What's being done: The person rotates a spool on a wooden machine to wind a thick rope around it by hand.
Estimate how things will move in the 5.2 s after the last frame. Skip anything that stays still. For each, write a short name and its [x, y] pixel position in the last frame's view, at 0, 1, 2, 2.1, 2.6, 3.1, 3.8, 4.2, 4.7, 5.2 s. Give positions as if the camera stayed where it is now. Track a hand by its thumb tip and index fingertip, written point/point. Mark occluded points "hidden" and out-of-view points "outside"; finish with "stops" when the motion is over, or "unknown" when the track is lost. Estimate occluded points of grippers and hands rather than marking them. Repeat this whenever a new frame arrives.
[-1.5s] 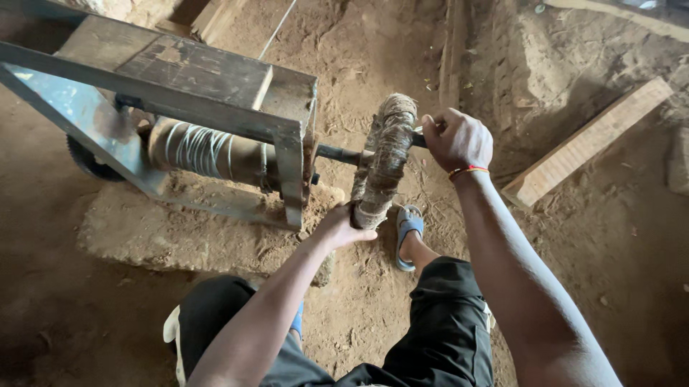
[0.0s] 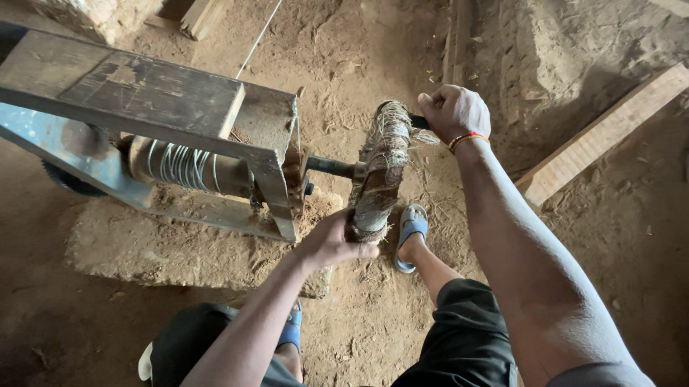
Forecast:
left hand: [377, 257]/[368, 224] [392, 246]/[382, 208] [391, 241]/[382, 213] [398, 247]/[382, 216] [403, 229]/[388, 208] [375, 233]/[371, 190] [384, 201]/[385, 207] [398, 188]/[367, 161] [402, 167]/[408, 118] [398, 150]/[402, 101]
right hand: [421, 97]/[433, 104] [419, 95]/[428, 102] [417, 101]/[429, 113] [415, 103]/[426, 115] [417, 130]/[421, 129] [418, 130]/[418, 129] [415, 151]/[417, 152] [399, 167]/[402, 164] [397, 173]/[397, 170] [382, 195]/[390, 190]

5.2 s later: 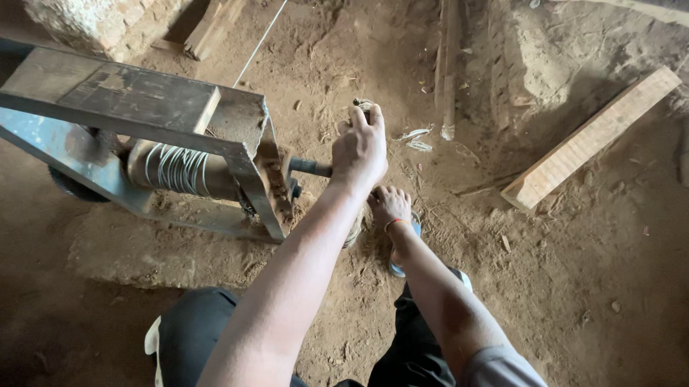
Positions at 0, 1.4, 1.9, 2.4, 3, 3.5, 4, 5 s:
left hand: [369, 148]/[370, 102] [363, 167]/[360, 123] [361, 178]/[366, 132] [368, 163]/[369, 115] [374, 140]/[369, 110] [378, 132]/[369, 111] [379, 130]/[373, 116] [384, 118]/[378, 123]
right hand: [368, 196]/[376, 192] [357, 220]/[370, 220] [359, 237]/[371, 236] [363, 245]/[375, 240] [367, 250]/[375, 234] [371, 250]/[379, 231] [357, 225]/[391, 177] [339, 184]/[379, 135]

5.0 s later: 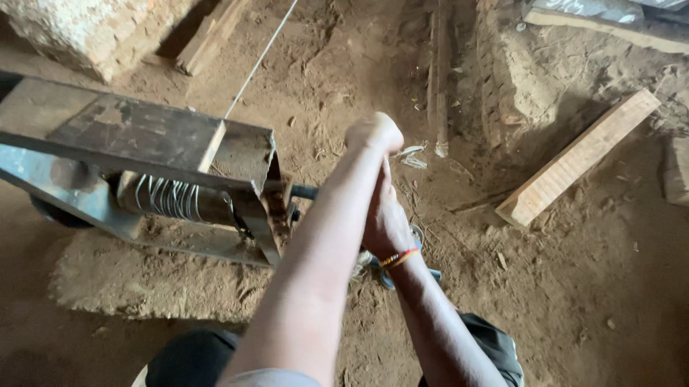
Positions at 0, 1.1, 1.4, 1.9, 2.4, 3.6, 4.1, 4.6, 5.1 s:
left hand: [391, 141]/[384, 145] [362, 268]/[359, 239] [363, 264]/[359, 233] [343, 267]/[348, 238] [342, 257]/[357, 232] [346, 228]/[345, 218] [352, 281]/[350, 248] [354, 273]/[356, 237] [347, 276]/[345, 224]
right hand: [350, 208]/[389, 159] [348, 184]/[384, 136] [351, 170]/[383, 129] [354, 154]/[385, 123] [353, 146]/[359, 147] [393, 141]/[403, 149] [394, 125]/[404, 131] stops

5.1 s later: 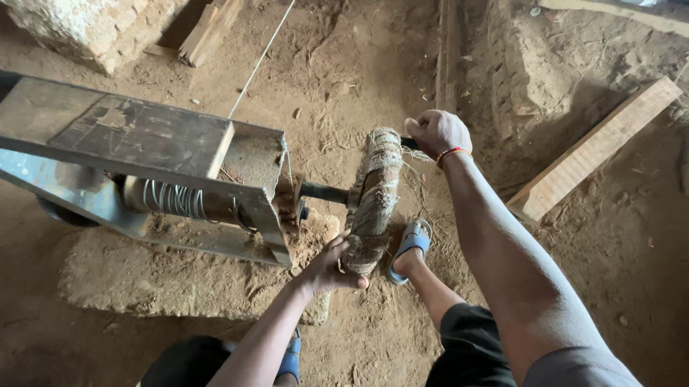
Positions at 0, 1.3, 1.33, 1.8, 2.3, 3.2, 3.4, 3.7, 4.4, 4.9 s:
left hand: [361, 286]/[355, 229] [362, 261]/[373, 255] [363, 259]/[374, 255] [366, 240]/[376, 250] [359, 273]/[360, 233] [372, 245]/[373, 258] [374, 233]/[376, 252] [374, 228]/[378, 247] [370, 192]/[379, 213] [385, 211]/[381, 217]
right hand: [408, 123]/[417, 130] [402, 128]/[415, 136] [401, 129]/[414, 136] [403, 132]/[411, 139] [401, 137]/[411, 145] [407, 171]/[408, 163] [405, 184]/[403, 182] [398, 194]/[399, 179] [397, 214]/[396, 207] [388, 228]/[389, 221]

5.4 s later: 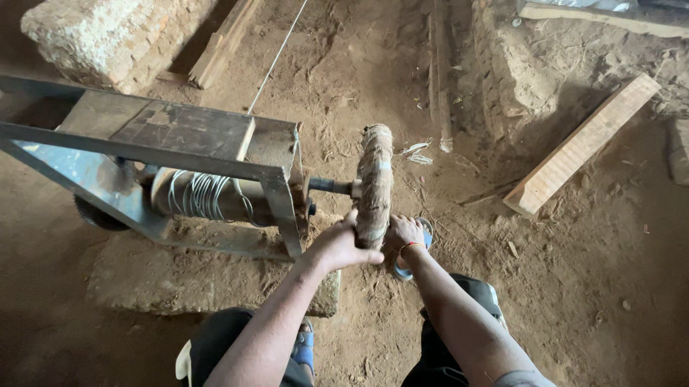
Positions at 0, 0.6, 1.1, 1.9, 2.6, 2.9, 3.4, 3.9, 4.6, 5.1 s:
left hand: [380, 262]/[362, 220] [382, 263]/[376, 232] [374, 269]/[353, 210] [360, 252]/[359, 213] [364, 237]/[355, 217] [365, 227]/[368, 219] [361, 239]/[372, 224] [374, 272]/[363, 232] [378, 255]/[378, 228] [380, 245]/[379, 229]
right hand: [385, 229]/[389, 222] [377, 243]/[381, 235] [381, 250]/[387, 249] [384, 260]/[391, 253] [358, 178]/[360, 142] [362, 159]/[360, 146] [365, 152]/[361, 138] [365, 147]/[362, 136] [371, 142]/[363, 139] [369, 106]/[388, 104]

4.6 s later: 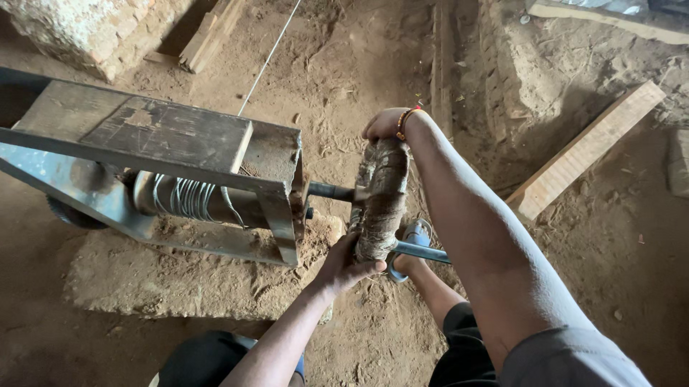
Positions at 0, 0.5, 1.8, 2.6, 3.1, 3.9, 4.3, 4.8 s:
left hand: [381, 268]/[380, 236] [382, 256]/[380, 236] [384, 229]/[378, 213] [372, 273]/[367, 230] [376, 265]/[376, 239] [375, 253]/[374, 226] [376, 225]/[373, 222] [383, 271]/[372, 249]
right hand: [373, 142]/[365, 137] [375, 104]/[393, 102] [368, 159]/[380, 126] [367, 151]/[376, 124] [372, 137]/[370, 139] [409, 162]/[422, 166] [408, 135]/[422, 145] [409, 127]/[420, 137]

